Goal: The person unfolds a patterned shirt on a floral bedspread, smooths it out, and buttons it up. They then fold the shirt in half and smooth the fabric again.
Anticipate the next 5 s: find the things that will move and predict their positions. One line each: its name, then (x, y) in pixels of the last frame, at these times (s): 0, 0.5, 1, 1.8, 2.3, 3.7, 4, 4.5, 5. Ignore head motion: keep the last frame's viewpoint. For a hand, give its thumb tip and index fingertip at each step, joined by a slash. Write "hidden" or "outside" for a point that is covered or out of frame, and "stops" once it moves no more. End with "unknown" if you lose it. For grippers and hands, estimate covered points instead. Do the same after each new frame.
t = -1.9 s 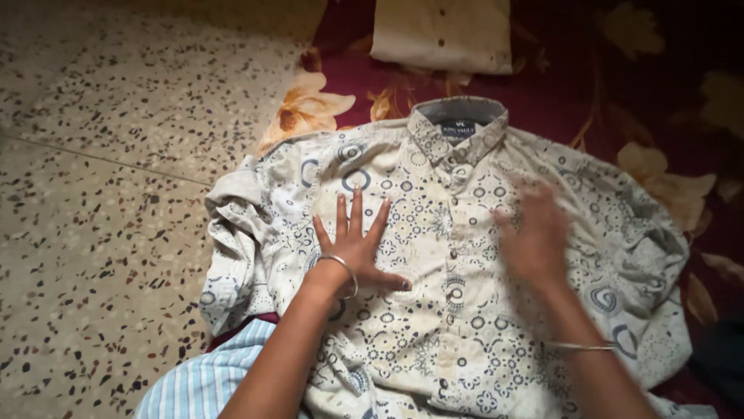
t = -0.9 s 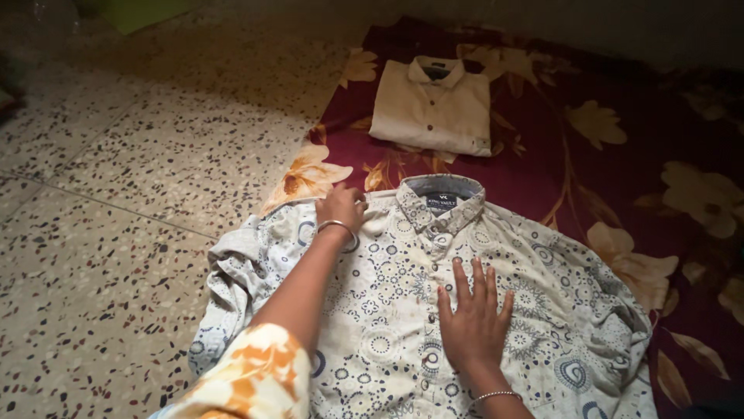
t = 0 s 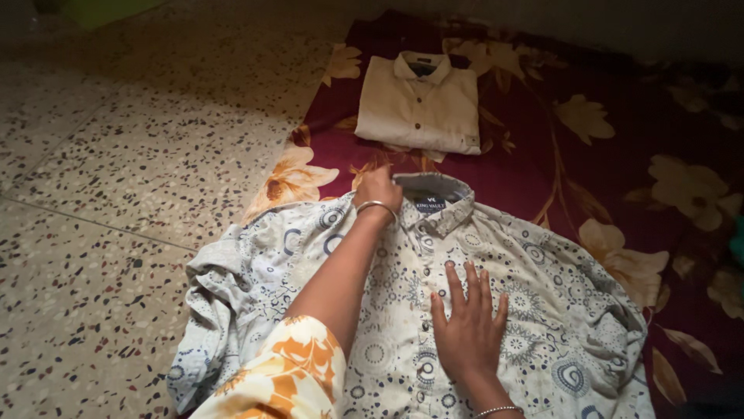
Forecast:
white shirt with blue circle pattern: (421, 326) (420, 332) (419, 353) (412, 354) (413, 351) (416, 346) (416, 343) (415, 330) (414, 330)
left hand: (400, 183)/(391, 178) (392, 310)/(373, 263) (386, 326)/(369, 270) (356, 309)/(320, 265) stops
right hand: (433, 297)/(452, 265) (434, 300)/(452, 267) (433, 300)/(452, 267) (428, 300)/(446, 266) (420, 324)/(437, 286) (503, 321)/(545, 296) (436, 310)/(457, 271) (546, 263)/(564, 250) (572, 234)/(576, 238)

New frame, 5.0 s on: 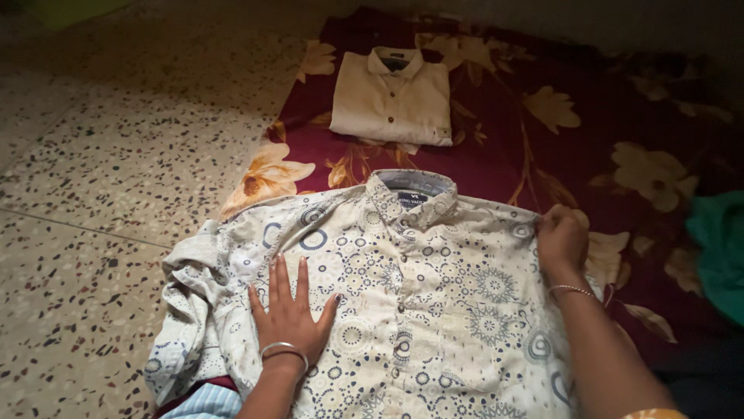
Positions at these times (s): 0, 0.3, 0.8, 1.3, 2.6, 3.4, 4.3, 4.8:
left hand: (336, 298)/(300, 258) (336, 298)/(301, 258) (335, 300)/(299, 260) (366, 274)/(352, 246) (398, 233)/(397, 233) stops
right hand: (542, 217)/(546, 221) (487, 247)/(499, 229) (455, 262)/(455, 253) (408, 240)/(406, 227) (406, 237)/(408, 237) (410, 241)/(409, 237) stops

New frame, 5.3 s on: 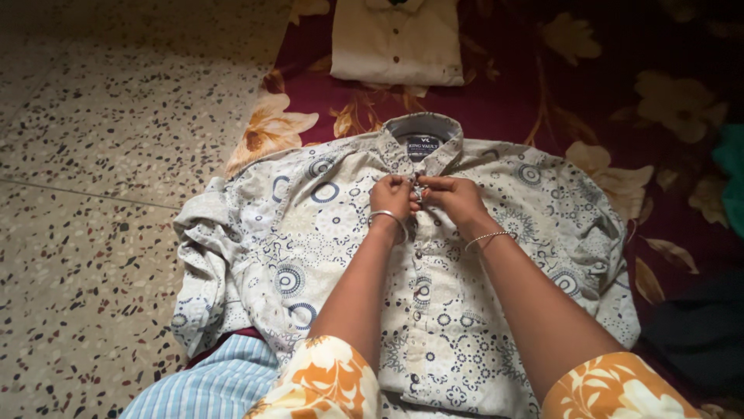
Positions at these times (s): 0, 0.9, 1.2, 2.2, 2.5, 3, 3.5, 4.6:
white shirt with blue circle pattern: (416, 265) (420, 264) (421, 264) (428, 303) (423, 311) (416, 295) (412, 278) (406, 286)
left hand: (408, 179)/(410, 181) (410, 180)/(412, 183) (414, 182)/(415, 182) (422, 363)/(417, 328) (424, 376)/(421, 338) (415, 291)/(408, 281) (405, 236)/(404, 207) (403, 212)/(400, 209)
right hand: (426, 196)/(421, 180) (429, 199)/(420, 181) (433, 207)/(417, 178) (438, 324)/(442, 293) (431, 343)/(436, 327) (427, 322)/(437, 318) (422, 213)/(423, 200) (414, 217)/(413, 213)

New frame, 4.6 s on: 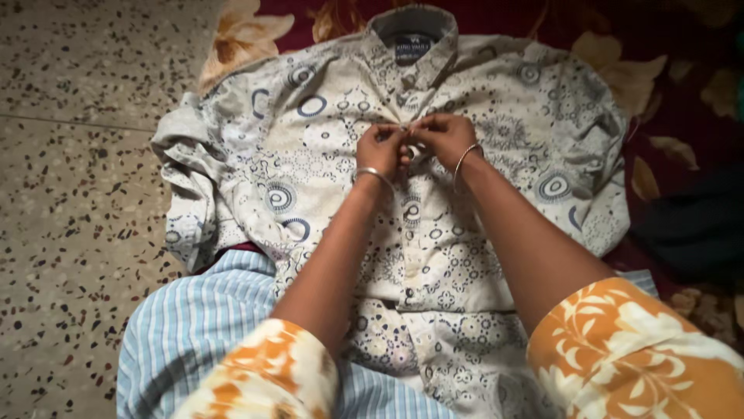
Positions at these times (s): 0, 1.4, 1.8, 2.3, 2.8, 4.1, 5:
white shirt with blue circle pattern: (408, 205) (412, 207) (413, 207) (411, 208) (413, 203) (415, 191) (422, 209)
left hand: (402, 128)/(399, 125) (409, 153)/(409, 154) (424, 196)/(410, 167) (412, 223)/(410, 202) (413, 199)/(412, 183) (419, 195)/(417, 192) (422, 191)/(423, 187)
right hand: (414, 133)/(413, 129) (422, 161)/(417, 151) (424, 158)/(419, 146) (456, 191)/(441, 170) (425, 195)/(427, 178) (429, 203)/(431, 196) (436, 191)/(436, 188)

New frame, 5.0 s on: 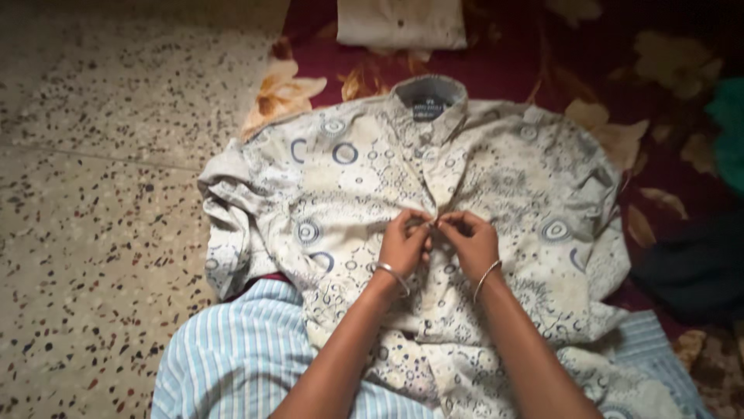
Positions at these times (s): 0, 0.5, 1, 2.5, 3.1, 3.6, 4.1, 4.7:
white shirt with blue circle pattern: (428, 242) (431, 241) (429, 245) (422, 202) (422, 190) (419, 179) (413, 157) (411, 172)
left hand: (428, 225)/(429, 221) (429, 222)/(431, 219) (427, 224)/(428, 221) (313, 148)/(288, 122) (295, 143)/(277, 125) (275, 109)/(274, 111) (338, 116)/(298, 59) (362, 260)/(363, 177)
right hand: (441, 226)/(442, 223) (445, 223)/(444, 218) (445, 229)/(441, 220) (508, 148)/(506, 128) (496, 117)/(513, 93) (514, 107)/(515, 109) (484, 79)/(526, 22) (463, 197)/(475, 168)

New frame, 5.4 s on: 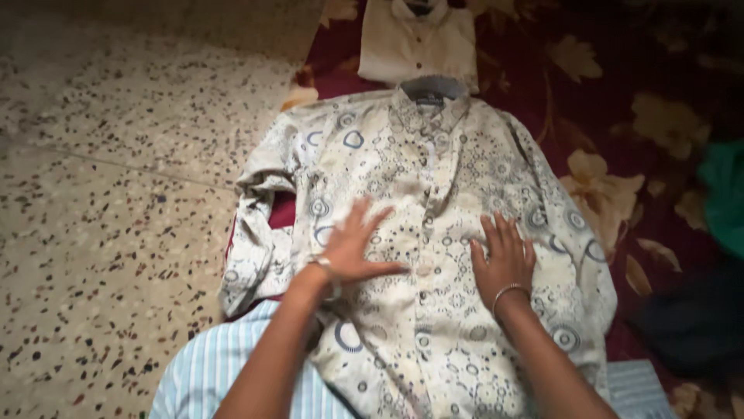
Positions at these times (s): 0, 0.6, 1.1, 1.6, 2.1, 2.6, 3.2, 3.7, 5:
white shirt with blue circle pattern: (424, 235) (429, 257) (427, 241) (427, 238) (430, 244) (431, 242) (431, 245) (428, 242) (430, 252)
left hand: (403, 278)/(390, 210) (389, 332)/(370, 250) (426, 257)/(421, 241) (419, 249)/(421, 241) (425, 252)/(424, 250) (419, 249)/(422, 248) (424, 253)/(423, 251) (420, 252)/(421, 252) (315, 246)/(291, 229)
right hand: (473, 246)/(485, 218) (517, 284)/(546, 252) (441, 258)/(438, 246) (429, 246)/(429, 235) (431, 253)/(437, 253) (433, 251)/(439, 252) (434, 254)/(437, 253) (434, 256)/(434, 254) (438, 270)/(433, 255)

